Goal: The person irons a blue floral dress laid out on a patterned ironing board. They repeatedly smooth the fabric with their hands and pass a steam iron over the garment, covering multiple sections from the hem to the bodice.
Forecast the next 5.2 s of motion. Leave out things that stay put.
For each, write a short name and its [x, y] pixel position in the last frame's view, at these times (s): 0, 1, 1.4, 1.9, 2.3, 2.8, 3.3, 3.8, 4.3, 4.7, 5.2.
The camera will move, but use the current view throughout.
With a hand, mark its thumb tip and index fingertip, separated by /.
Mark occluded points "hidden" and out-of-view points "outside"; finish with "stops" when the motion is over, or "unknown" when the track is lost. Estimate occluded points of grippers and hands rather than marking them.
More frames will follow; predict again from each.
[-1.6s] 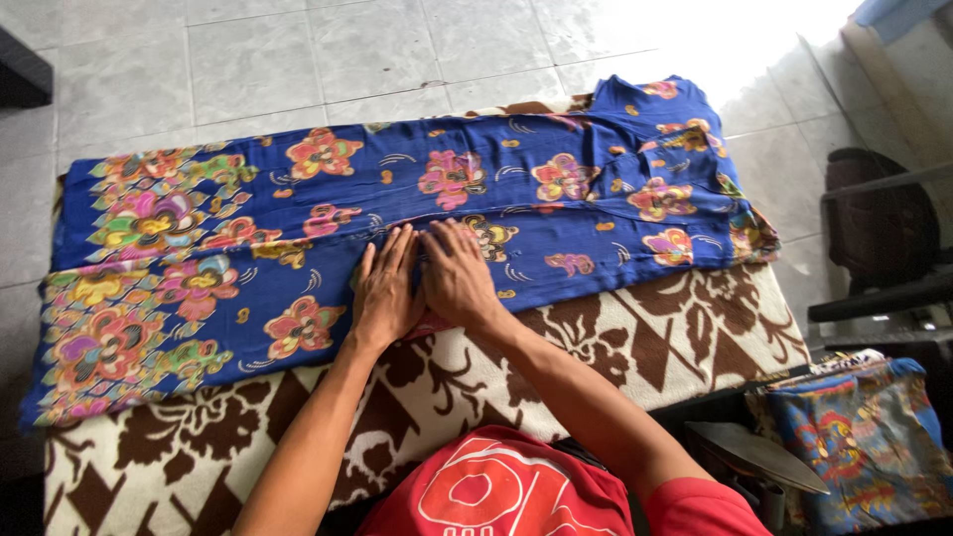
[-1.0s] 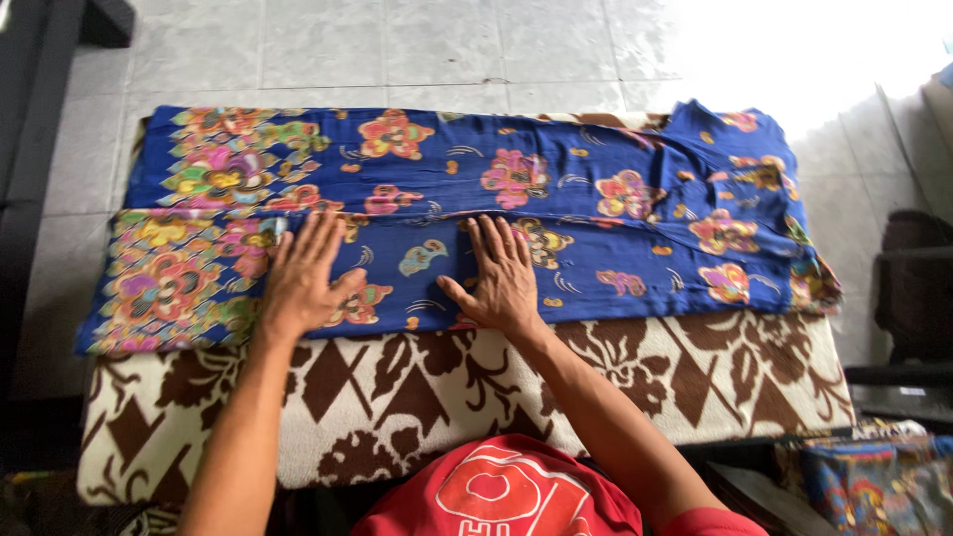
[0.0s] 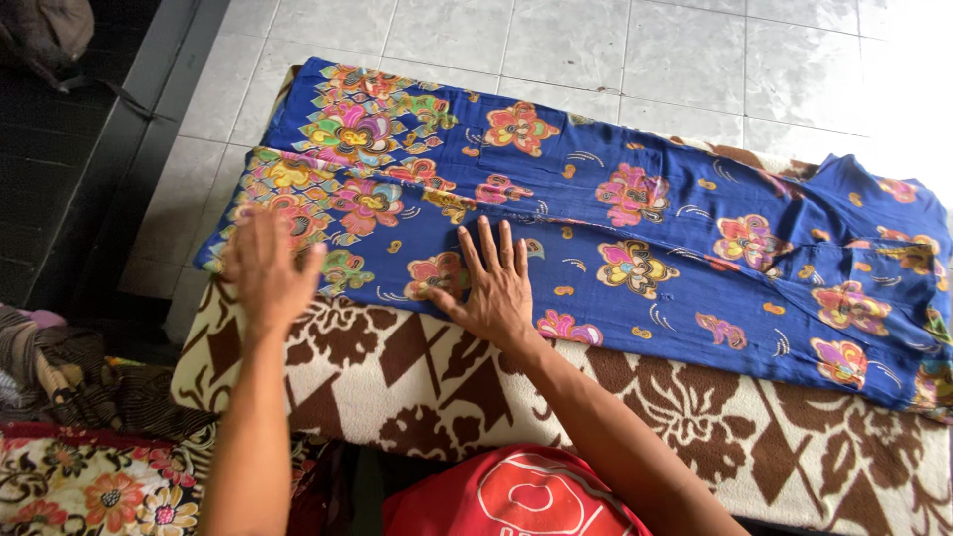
blue floral dress: [578, 226] [578, 226] [578, 226] [579, 222] [578, 213] [590, 216] [580, 215] [596, 215] [595, 215] [597, 218] [586, 216]
left hand: [320, 241]/[270, 203] [571, 291]/[569, 238] [597, 285]/[591, 246] [760, 270]/[759, 248] [758, 288]/[764, 265] [762, 290]/[778, 261] [745, 257]/[756, 225] [763, 339]/[778, 265] [762, 343]/[771, 257] [760, 344]/[768, 255] [753, 345]/[766, 256]
right hand: [426, 294]/[467, 229] [686, 310]/[725, 273] [800, 310]/[824, 296] [824, 264]/[864, 246] [804, 270]/[867, 246] [809, 270]/[870, 247] [809, 266]/[871, 246] [814, 294]/[833, 284] [899, 345]/[903, 341] [907, 353]/[903, 366] [825, 293]/[873, 281]

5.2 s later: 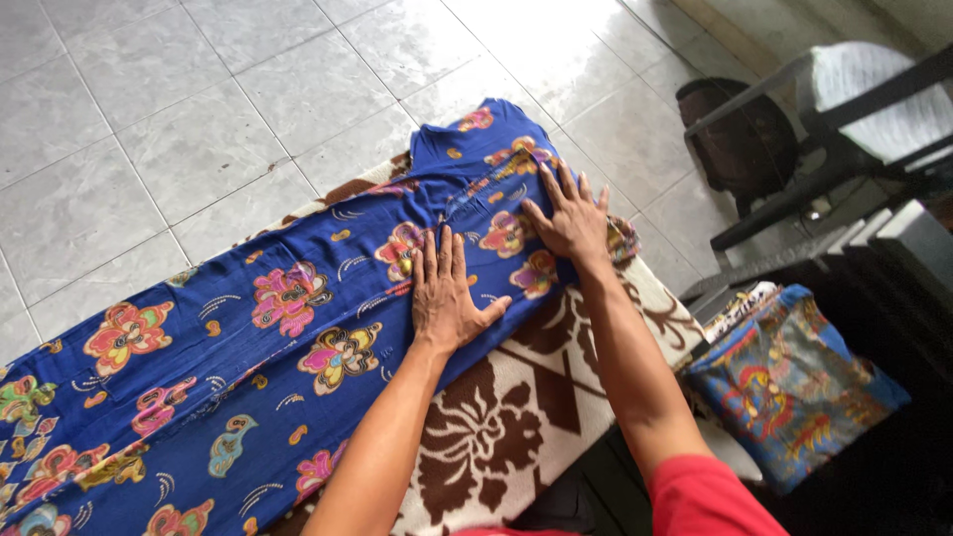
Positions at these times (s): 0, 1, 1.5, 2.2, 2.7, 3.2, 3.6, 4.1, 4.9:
steam iron: [730, 454] [730, 454] [677, 451] [681, 440] [496, 452] outside outside [253, 515] outside
blue floral dress: [256, 369] [245, 386] stops
left hand: [508, 300]/[451, 230] [536, 370]/[514, 305] [589, 445]/[600, 385] [513, 415]/[512, 371] [320, 437]/[275, 411] outside outside outside outside
right hand: [525, 206]/[546, 166] [593, 364]/[578, 345] [652, 470]/[703, 482] [691, 434]/[697, 428] [472, 399]/[500, 363] [241, 502]/[237, 458] outside/[215, 499] [280, 461]/[287, 417] outside

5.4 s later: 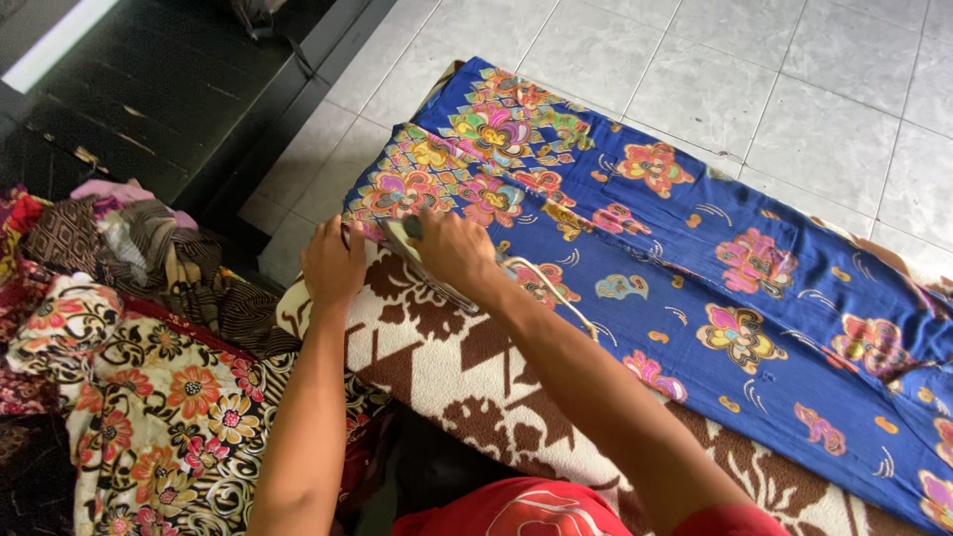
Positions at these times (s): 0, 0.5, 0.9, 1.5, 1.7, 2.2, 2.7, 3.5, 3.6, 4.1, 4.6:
steam iron: [429, 256] [572, 327] [661, 367] [481, 258] [412, 224] [400, 196] [485, 228] [606, 285] [581, 269] [413, 188] [425, 170]
right hand: [413, 236]/[428, 226] [564, 308]/[584, 298] [655, 352]/[679, 346] [471, 242]/[492, 228] [397, 204]/[418, 185] [383, 172]/[409, 159] [469, 203]/[493, 192] [597, 263]/[621, 254] [572, 252]/[596, 244] [393, 166]/[417, 150] [412, 144]/[437, 137]

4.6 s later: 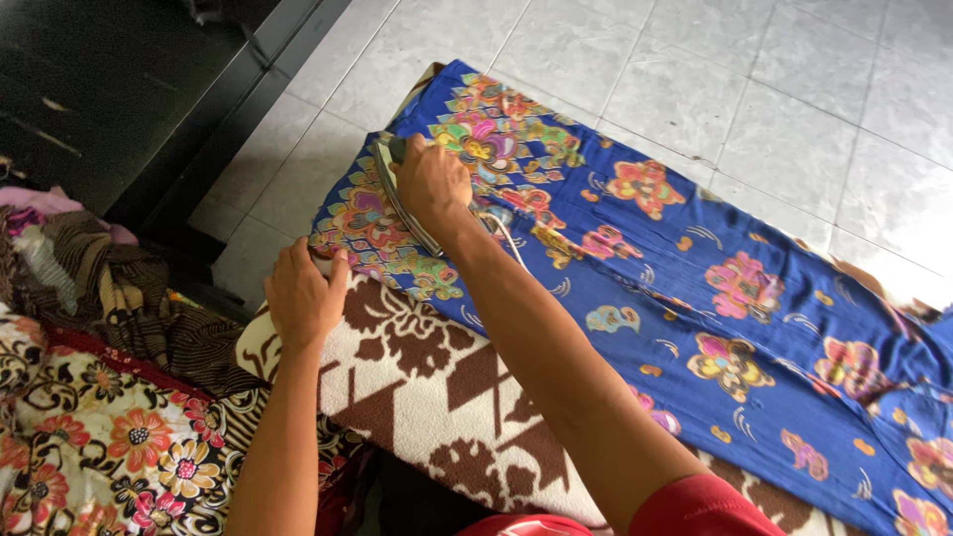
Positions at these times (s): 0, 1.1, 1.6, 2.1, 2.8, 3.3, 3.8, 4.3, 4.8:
steam iron: [405, 191] [668, 379] [688, 403] [552, 334] [537, 274] [643, 377] [663, 410] [492, 334] [481, 329]
left hand: [341, 254]/[301, 238] [336, 246]/[298, 231] [390, 259]/[379, 236] [433, 274]/[407, 228] [432, 283]/[408, 237] [434, 281]/[407, 232] [431, 274]/[405, 227] [408, 261]/[397, 226] [414, 270]/[403, 231]
right hand: [391, 163]/[419, 154] [663, 357]/[689, 344] [682, 384]/[707, 374] [541, 320]/[565, 301] [527, 249]/[551, 236] [638, 352]/[659, 337] [660, 396]/[677, 382] [480, 328]/[507, 310] [466, 322]/[488, 310]

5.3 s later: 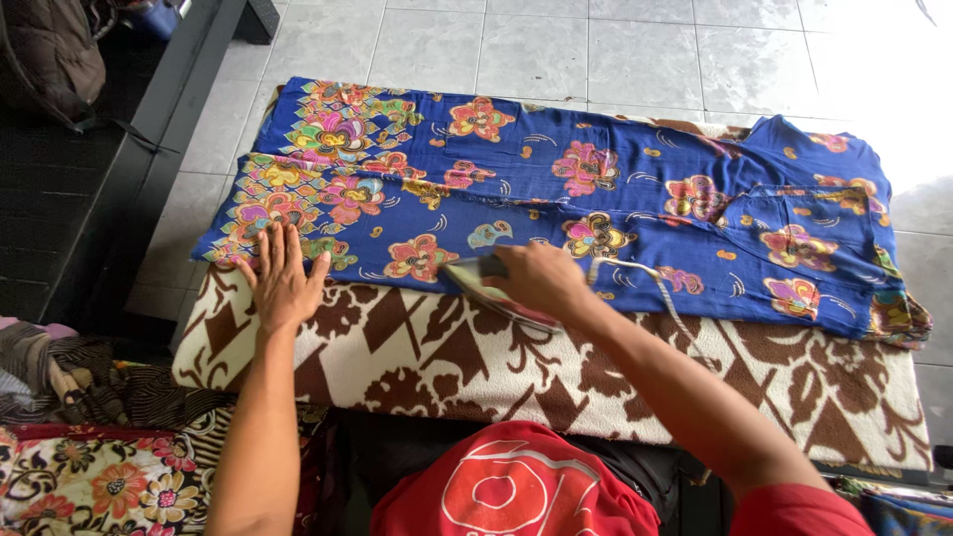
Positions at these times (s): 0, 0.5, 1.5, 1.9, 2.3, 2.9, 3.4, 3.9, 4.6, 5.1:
steam iron: [496, 289] [560, 294] [260, 248] [279, 250] [403, 261] [493, 267] [348, 252] [246, 248] [380, 264] [509, 274]
left hand: [326, 254]/[288, 224] [276, 251]/[237, 224] [222, 254]/[196, 247] [237, 258]/[207, 252] [248, 261]/[213, 255] [247, 260]/[212, 252] [237, 258]/[206, 246] [234, 264]/[205, 250] [239, 270]/[213, 257] [244, 267]/[215, 255]
right hand: [485, 280]/[503, 265] [552, 287]/[577, 276] [241, 242]/[265, 222] [259, 244]/[281, 224] [379, 252]/[400, 234] [480, 261]/[500, 248] [334, 245]/[356, 228] [225, 240]/[245, 222] [357, 256]/[381, 239] [498, 266]/[512, 252]

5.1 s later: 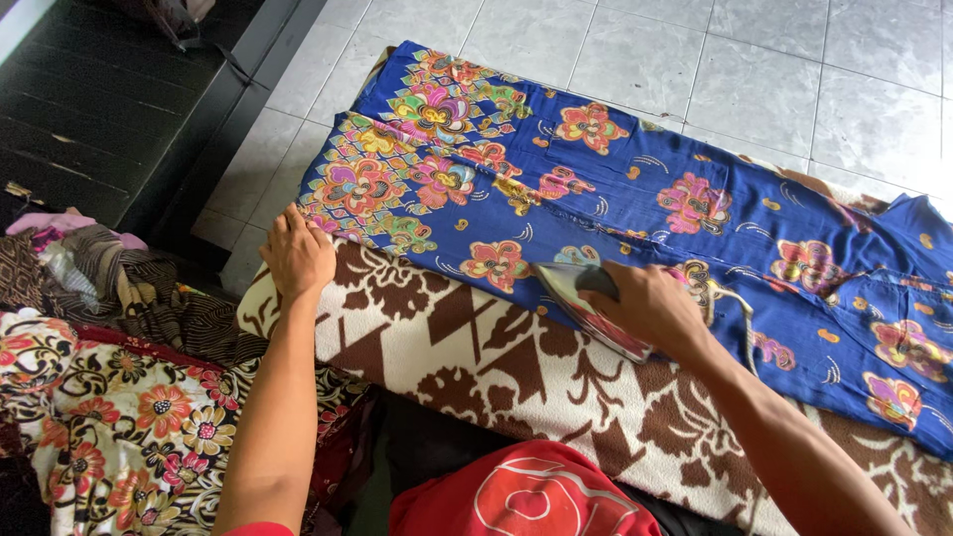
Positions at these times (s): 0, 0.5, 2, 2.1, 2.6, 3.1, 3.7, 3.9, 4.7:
steam iron: [590, 304] [478, 264] [516, 285] [541, 293] [523, 283] [347, 215] [373, 231] [425, 255] [537, 294]
right hand: [582, 294]/[596, 280] [467, 256]/[488, 243] [503, 272]/[524, 260] [533, 281]/[547, 270] [518, 274]/[534, 265] [339, 206]/[364, 194] [357, 216]/[376, 200] [410, 238]/[429, 226] [530, 281]/[551, 276]

